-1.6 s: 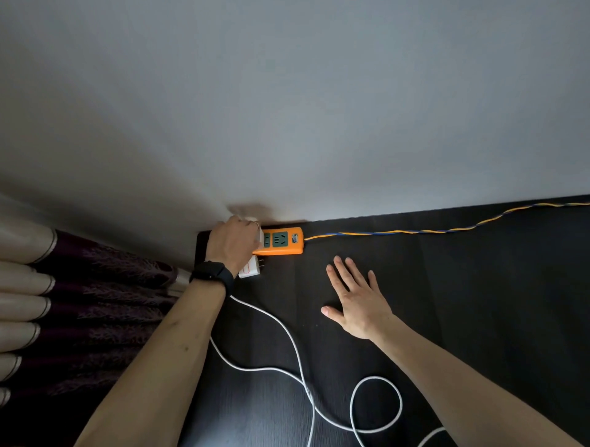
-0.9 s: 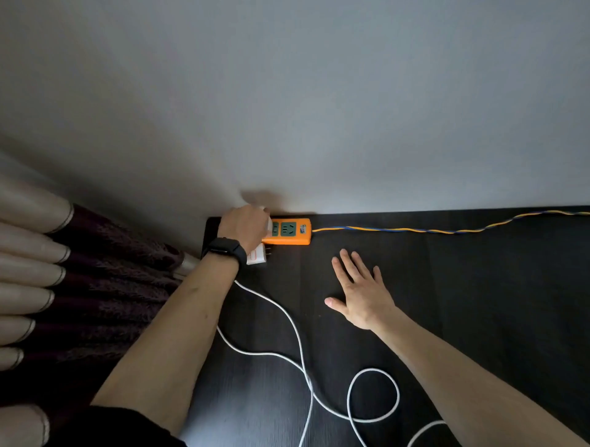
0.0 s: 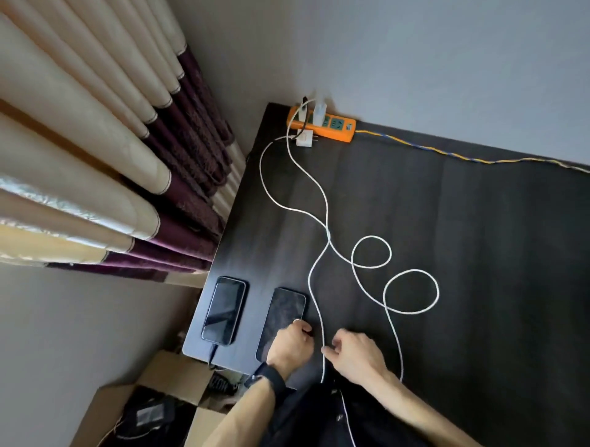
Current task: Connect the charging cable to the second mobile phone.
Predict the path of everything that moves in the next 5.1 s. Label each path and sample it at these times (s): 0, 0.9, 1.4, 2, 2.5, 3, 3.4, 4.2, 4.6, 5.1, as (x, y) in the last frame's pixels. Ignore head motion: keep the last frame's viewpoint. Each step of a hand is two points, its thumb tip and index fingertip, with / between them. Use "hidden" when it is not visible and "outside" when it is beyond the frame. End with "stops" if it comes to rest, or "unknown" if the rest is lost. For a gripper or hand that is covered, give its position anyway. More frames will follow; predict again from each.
white charging cable: (315, 264) (357, 262) (323, 272) (326, 281) (331, 280) (328, 287) (320, 289) (325, 277) (320, 300) (305, 294)
black smartphone: (281, 318) (281, 318) (281, 318) (281, 318) (284, 321) (286, 324) (279, 347) (286, 351) (270, 341) (264, 323)
left hand: (305, 335)/(310, 327) (242, 360)/(244, 360) (248, 379)/(254, 379) (274, 397)/(270, 389) (291, 367)/(269, 327) (299, 363)/(269, 316) (286, 374)/(265, 335) (267, 375)/(267, 337) (253, 362)/(251, 323) (244, 342)/(244, 304)
right hand: (322, 345)/(333, 344) (351, 337)/(344, 349) (307, 407)/(317, 394) (273, 411)/(262, 425) (316, 429)/(306, 434) (327, 425)/(321, 424) (304, 409)/(298, 417) (293, 400)/(289, 424) (321, 414)/(284, 415) (323, 427)/(278, 430)

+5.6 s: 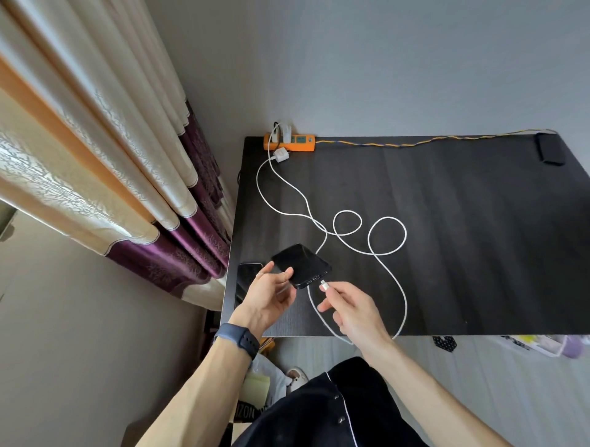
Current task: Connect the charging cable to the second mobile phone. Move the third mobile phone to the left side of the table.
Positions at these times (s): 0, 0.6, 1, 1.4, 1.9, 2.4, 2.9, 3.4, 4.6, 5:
white charging cable: (323, 243) (325, 246) (324, 246) (324, 246) (320, 259) stops
black smartphone: (301, 265) (308, 270) (302, 269) (303, 271) (295, 302) (295, 294) (295, 291) (293, 297) stops
left hand: (295, 274)/(280, 261) (300, 279)/(285, 266) (298, 279)/(279, 257) (298, 285)/(281, 256) (284, 314)/(282, 281) (310, 312)/(275, 281) (309, 309)/(284, 283) (358, 296)/(342, 264) (586, 182)/(575, 164) (578, 176)/(566, 159)
right hand: (329, 288)/(320, 288) (329, 290)/(321, 289) (323, 293)/(315, 296) (321, 304)/(315, 306) (327, 337)/(322, 321) (328, 336)/(332, 309) (332, 343)/(330, 313) (416, 323)/(409, 302) outside outside

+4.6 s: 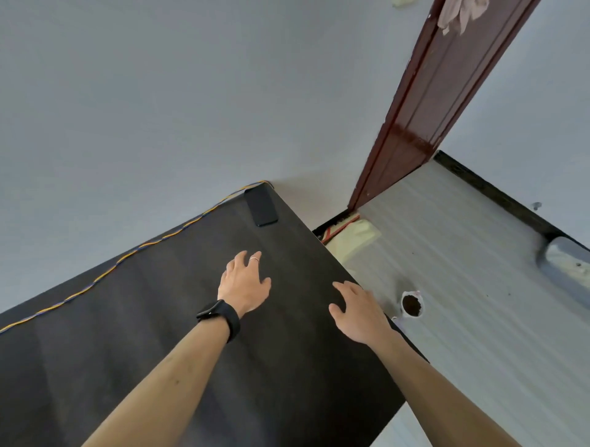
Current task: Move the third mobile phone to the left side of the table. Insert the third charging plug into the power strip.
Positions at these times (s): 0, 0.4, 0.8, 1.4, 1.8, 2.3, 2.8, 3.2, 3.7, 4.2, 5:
dark blue smartphone: (261, 206) (261, 206) (262, 204) (291, 300) (289, 437) outside outside outside outside outside outside
left hand: (268, 277)/(255, 251) (283, 240)/(270, 221) (282, 226)/(274, 216) (286, 298)/(289, 301) (267, 435)/(276, 422) outside outside outside outside outside outside
right hand: (329, 303)/(335, 280) (319, 297)/(325, 269) (320, 297)/(325, 269) (323, 294)/(324, 284) (322, 415)/(320, 407) outside outside outside outside outside outside

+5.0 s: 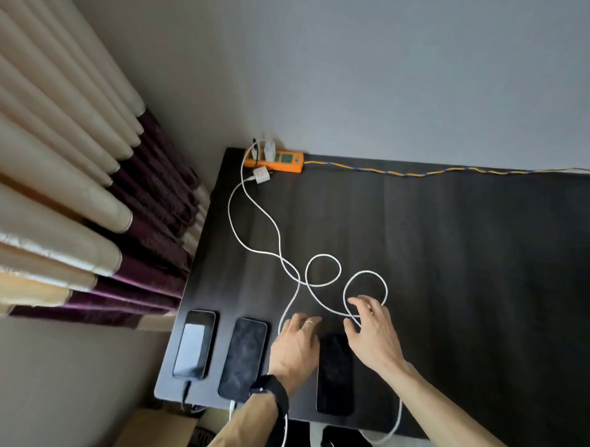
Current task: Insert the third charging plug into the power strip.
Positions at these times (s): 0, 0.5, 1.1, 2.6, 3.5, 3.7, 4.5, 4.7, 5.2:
white charger plug: (261, 175) (261, 172) (292, 182) hidden hidden hidden (282, 147) stops
left hand: (312, 331)/(319, 313) (272, 190)/(268, 171) (281, 190)/(287, 170) (279, 148)/(282, 149) (288, 148)/(293, 150) (282, 150)/(290, 149) (300, 204)/(304, 193) (296, 258)/(302, 248) (314, 358)/(307, 338)
right hand: (347, 323)/(349, 303) (316, 239)/(323, 217) (317, 240)/(323, 218) (325, 225)/(331, 201) (323, 224)/(329, 202) (324, 225)/(330, 202) (329, 219)/(333, 206) (344, 248)/(347, 237) (382, 397)/(388, 386)

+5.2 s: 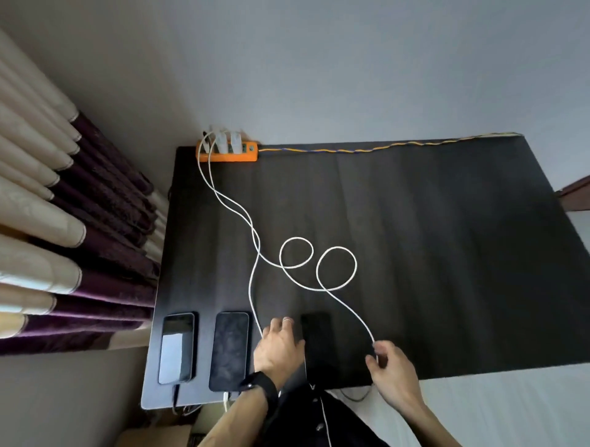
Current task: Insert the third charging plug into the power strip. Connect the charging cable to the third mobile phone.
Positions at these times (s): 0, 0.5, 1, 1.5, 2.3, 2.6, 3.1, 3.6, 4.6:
looped white charging cable: (283, 268) (283, 268) (286, 272) (287, 272) (286, 275) (287, 273) (301, 253) (306, 259) (291, 283)
dark blue smartphone: (320, 348) (304, 328) (301, 326) (305, 320) (306, 317) (307, 312) (295, 291) (311, 296) (330, 299)
left hand: (301, 338)/(292, 321) (349, 363)/(296, 342) (344, 371)/(312, 366) (328, 355)/(323, 361) (330, 377)/(337, 378) (336, 370)/(333, 370) (321, 362)/(325, 362) (346, 375)/(343, 376) (369, 379)/(359, 374)
right hand: (367, 358)/(371, 348) (367, 398)/(371, 396) (387, 390)/(382, 400) (404, 371)/(395, 374) (418, 363)/(411, 367) (412, 369)/(423, 352) (386, 393)/(375, 401) (399, 412)/(385, 406) (397, 409)/(390, 438)

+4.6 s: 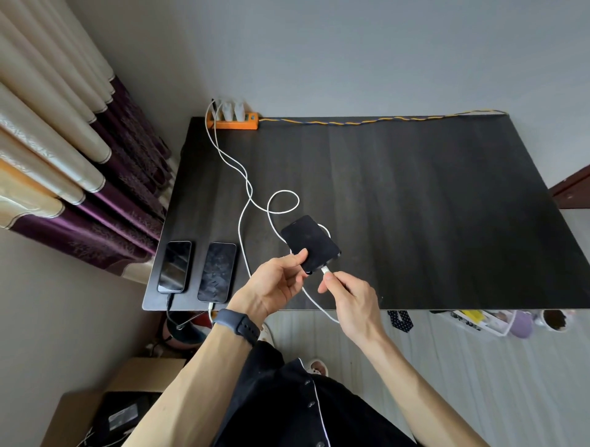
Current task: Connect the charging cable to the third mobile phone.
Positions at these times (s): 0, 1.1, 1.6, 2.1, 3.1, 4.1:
dark blue smartphone: (310, 243) (307, 245) (279, 274) (280, 276) (263, 271) (258, 265)
left hand: (310, 253)/(307, 258) (310, 261)/(300, 271) (277, 286)/(276, 289) (276, 285)/(273, 283) (228, 278)/(221, 254) (225, 283)/(215, 255)
right hand: (330, 274)/(322, 294) (329, 282)/(323, 302) (322, 304)/(336, 319) (295, 292)/(305, 286) (259, 281)/(276, 275) (262, 273)/(272, 269)

